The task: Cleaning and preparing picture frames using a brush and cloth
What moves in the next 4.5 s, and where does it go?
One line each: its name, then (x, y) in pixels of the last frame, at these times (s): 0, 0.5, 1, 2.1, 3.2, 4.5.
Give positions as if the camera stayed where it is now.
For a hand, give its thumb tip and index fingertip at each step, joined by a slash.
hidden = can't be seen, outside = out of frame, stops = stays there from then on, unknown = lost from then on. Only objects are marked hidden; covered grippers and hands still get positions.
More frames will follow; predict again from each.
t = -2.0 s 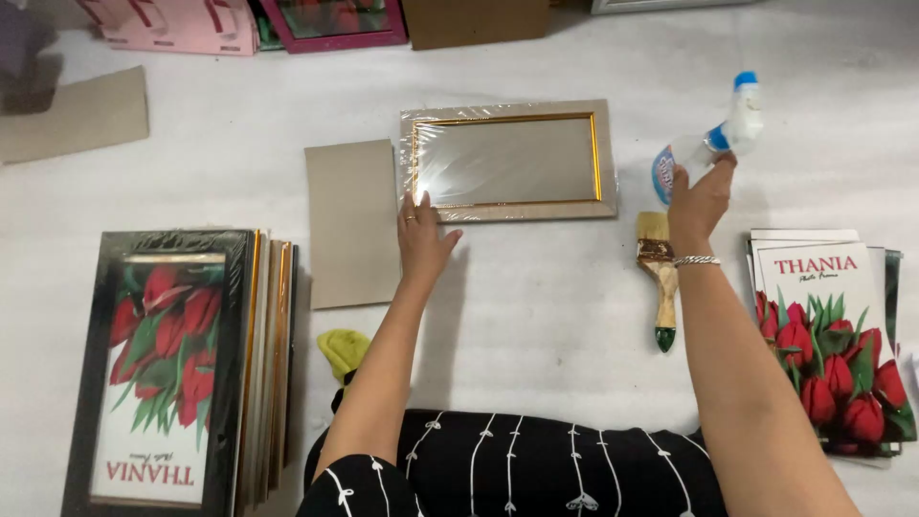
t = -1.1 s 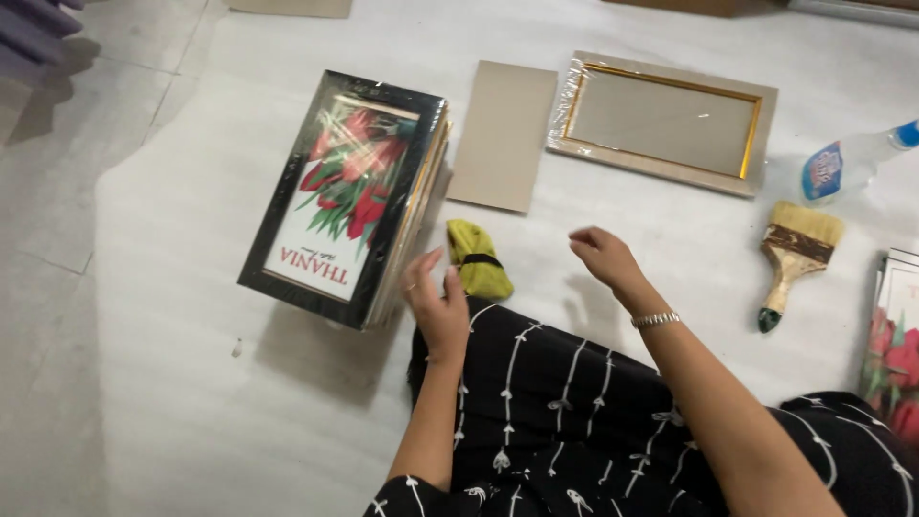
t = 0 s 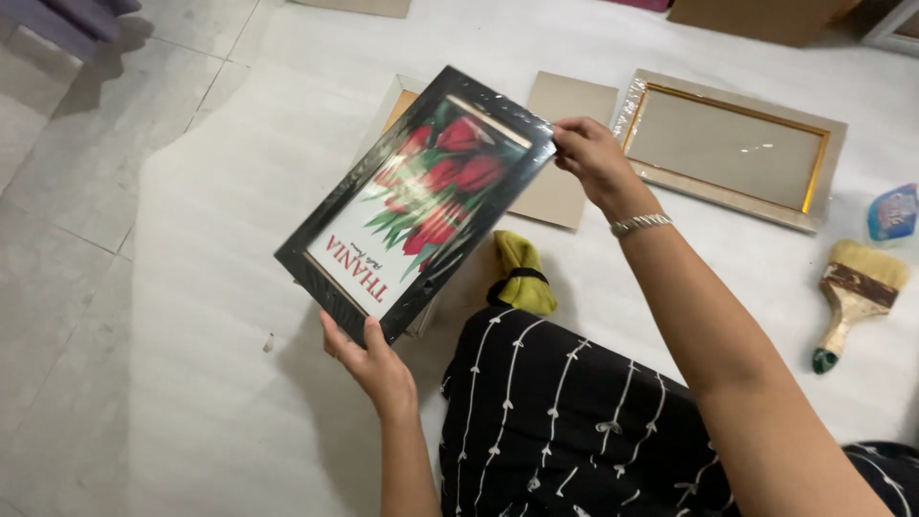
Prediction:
black picture frame with tulip print: (416, 204) (679, 244) (709, 269) (702, 273) (717, 277) (717, 277)
wide wooden paintbrush with green tip: (853, 297) (853, 297) (853, 297) (853, 297) outside (883, 236)
left hand: (377, 316)/(323, 307) (534, 255)/(508, 220) (578, 252)/(569, 229) (564, 245)/(539, 227) (578, 269)/(556, 243) (578, 278)/(556, 249)
right hand: (554, 132)/(556, 124) (798, 296)/(794, 282) (800, 337)/(810, 328) (766, 338)/(801, 330) outside (834, 234)/(863, 208)

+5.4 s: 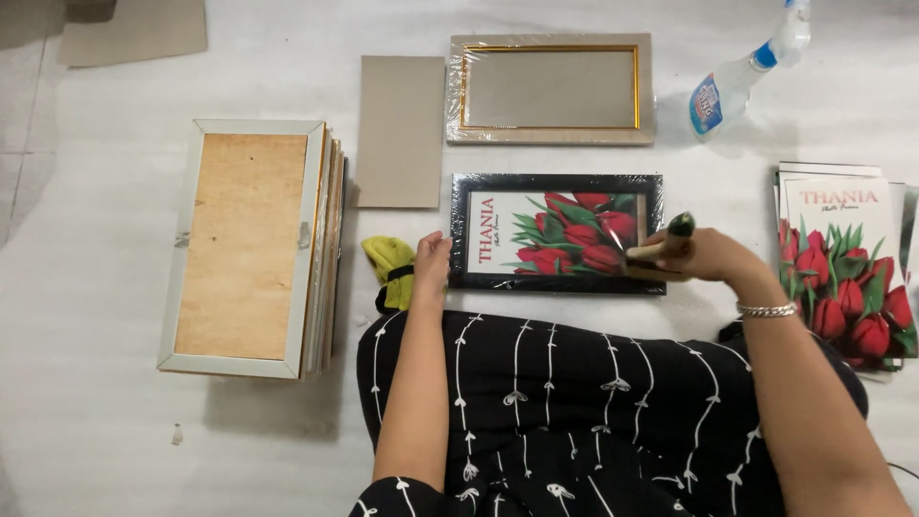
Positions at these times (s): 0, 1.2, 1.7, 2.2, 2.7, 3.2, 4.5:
wide wooden paintbrush with green tip: (656, 250) (507, 198) (481, 189) (691, 185) (508, 200) (688, 197) (519, 241)
left hand: (447, 242)/(443, 234) (424, 231)/(428, 227) (425, 227)/(428, 227) (430, 225)/(438, 223) (435, 224)/(441, 226) (443, 222)/(448, 225) (448, 222)/(453, 232)
right hand: (658, 268)/(647, 249) (494, 207)/(511, 211) (478, 201)/(479, 186) (696, 190)/(696, 179) (496, 198)/(506, 175) (675, 200)/(692, 183) (507, 247)/(514, 222)

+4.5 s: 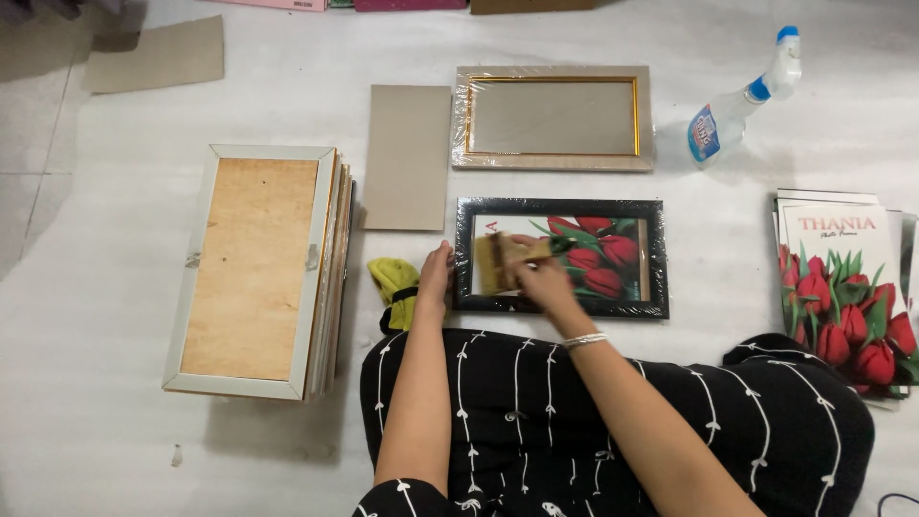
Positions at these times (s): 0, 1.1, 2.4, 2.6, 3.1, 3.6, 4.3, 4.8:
wide wooden paintbrush with green tip: (514, 257) (652, 273) (632, 173) (553, 248) (512, 213) (502, 197) (473, 201) (678, 210)
left hand: (446, 240)/(450, 249) (446, 241)/(451, 249) (443, 240)/(449, 247) (444, 239)/(449, 246) (441, 238)/(450, 246) (424, 234)/(451, 244) (412, 238)/(449, 245) (415, 237)/(451, 245)
right hand: (502, 263)/(509, 239) (644, 277)/(655, 254) (620, 183)/(638, 178) (555, 258)/(544, 244) (505, 228)/(511, 220) (494, 206)/(498, 195) (459, 200)/(468, 185) (670, 212)/(684, 203)

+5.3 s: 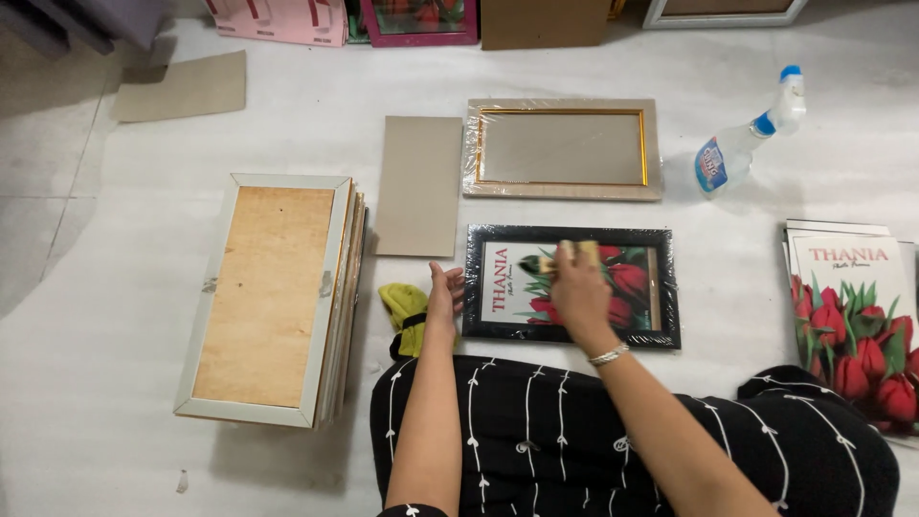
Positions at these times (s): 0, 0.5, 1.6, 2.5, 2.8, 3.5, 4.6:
wide wooden paintbrush with green tip: (564, 260) (509, 269) (478, 287) (642, 315) (691, 223) (649, 196) (540, 216)
right hand: (567, 277)/(563, 245) (495, 272)/(505, 257) (470, 300)/(475, 277) (643, 316)/(644, 298) (681, 224)/(699, 218) (634, 198)/(656, 197) (533, 216)/(545, 217)

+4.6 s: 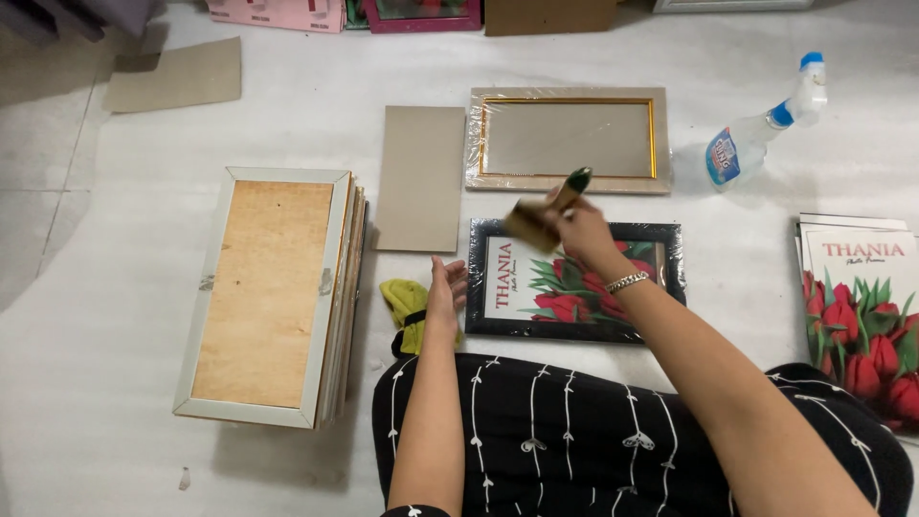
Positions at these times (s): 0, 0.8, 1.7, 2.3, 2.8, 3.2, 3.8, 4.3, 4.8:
wide wooden paintbrush with green tip: (546, 214) (512, 225) (545, 225) (575, 241) (638, 254) (595, 257) (663, 274) (526, 284) (677, 293)
right hand: (539, 214)/(551, 214) (511, 227)/(518, 217) (542, 222)/(550, 219) (573, 248)/(582, 244) (639, 252)/(651, 250) (589, 271)/(604, 262) (657, 278)/(674, 267) (516, 285)/(530, 281) (666, 292)/(686, 287)

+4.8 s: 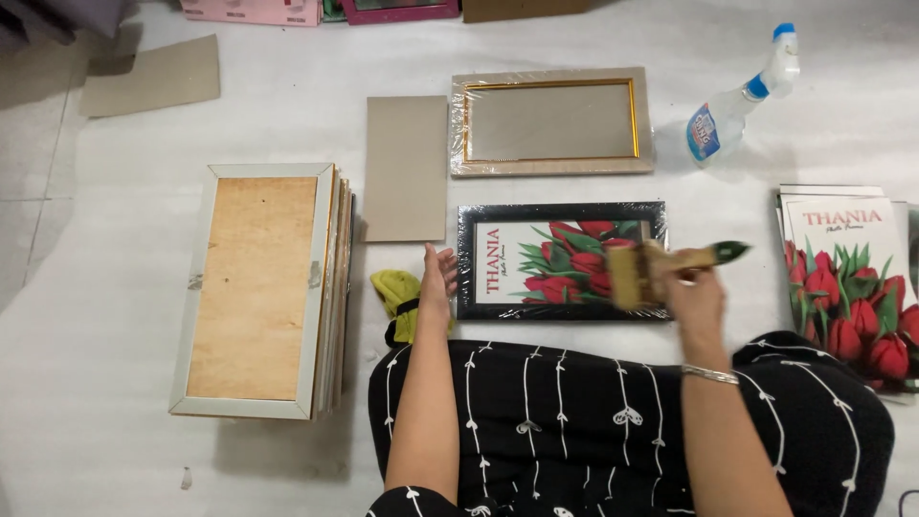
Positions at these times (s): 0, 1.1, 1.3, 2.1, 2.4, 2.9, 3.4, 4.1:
wide wooden paintbrush with green tip: (662, 269) (724, 271) (680, 264) (681, 204) (690, 184) (483, 217) (590, 234) (522, 260)
right hand: (651, 268)/(671, 263) (711, 275)/(726, 264) (683, 261)/(696, 244) (680, 201)/(696, 190) (678, 196)/(696, 186) (482, 227)/(481, 207) (583, 244)/(589, 221) (528, 273)/(519, 257)

